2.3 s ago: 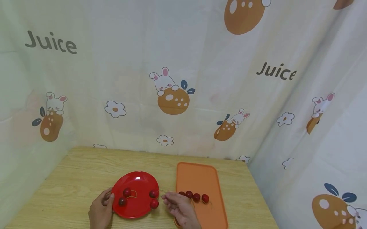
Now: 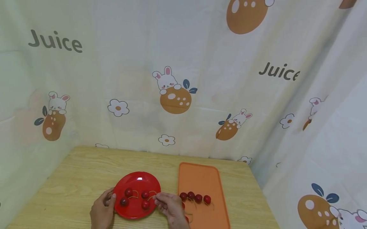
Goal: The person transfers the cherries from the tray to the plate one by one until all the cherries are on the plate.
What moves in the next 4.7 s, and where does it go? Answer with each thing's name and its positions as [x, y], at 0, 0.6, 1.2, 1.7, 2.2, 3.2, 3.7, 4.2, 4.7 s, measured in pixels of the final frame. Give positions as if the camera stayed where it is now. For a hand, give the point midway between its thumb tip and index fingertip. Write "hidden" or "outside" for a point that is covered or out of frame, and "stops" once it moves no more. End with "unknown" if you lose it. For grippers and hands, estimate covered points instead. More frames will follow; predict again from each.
pair of cherries with joined stems: [146, 200] [144, 200] [144, 200] [143, 200] [142, 199] [138, 197] stops
right hand: [163, 191] [161, 191] [160, 192] [160, 190] [159, 190] [155, 192] [154, 194] [155, 196] [158, 196]

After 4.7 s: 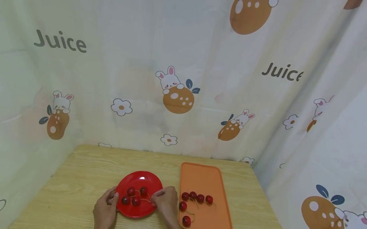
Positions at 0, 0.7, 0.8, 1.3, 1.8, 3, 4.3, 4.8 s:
right hand: [161, 195] [173, 191] [174, 191] [185, 191] [195, 191] [202, 204] [199, 210] [199, 210]

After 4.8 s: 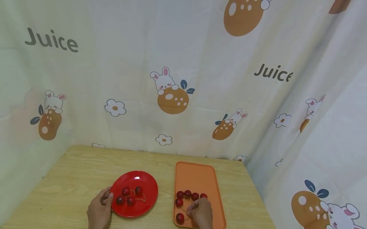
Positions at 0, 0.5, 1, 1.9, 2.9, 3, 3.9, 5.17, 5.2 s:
pair of cherries with joined stems: [180, 211] [180, 209] [179, 208] [180, 205] [178, 203] [177, 204] [174, 203] [168, 201] [168, 201]
right hand: [195, 209] [195, 207] [195, 206] [194, 203] [192, 201] [191, 200] [188, 200] [182, 199] [182, 198]

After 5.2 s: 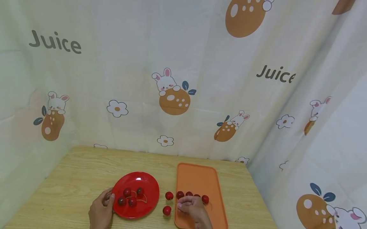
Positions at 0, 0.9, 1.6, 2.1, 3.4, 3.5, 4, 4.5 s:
pair of cherries with joined stems: [169, 204] [165, 203] [161, 204] [159, 203] [155, 201] [155, 202] [151, 201] [150, 202]
right hand: [183, 201] [179, 201] [176, 201] [174, 201] [170, 199] [170, 198] [167, 198] [166, 197]

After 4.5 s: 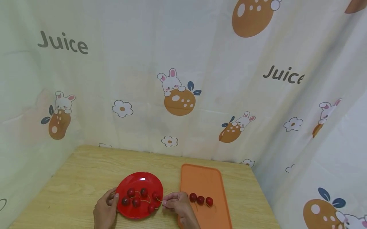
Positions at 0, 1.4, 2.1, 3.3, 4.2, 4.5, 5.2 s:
right hand: [170, 198] [165, 197] [163, 197] [165, 198] [173, 195] [179, 196] [197, 197]

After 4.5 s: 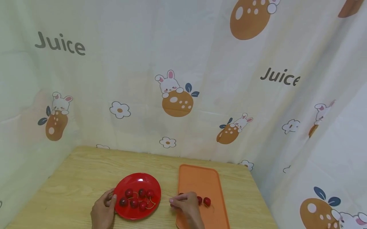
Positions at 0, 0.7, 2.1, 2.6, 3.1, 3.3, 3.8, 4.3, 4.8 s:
right hand: [177, 197] [195, 197] [217, 201] [220, 203] [218, 204] [219, 204] [218, 203] [215, 200] [217, 199]

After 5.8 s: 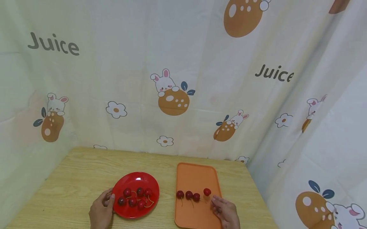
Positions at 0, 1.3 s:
single red cherry: [207, 192] [198, 189]
right hand: [216, 194] [208, 191]

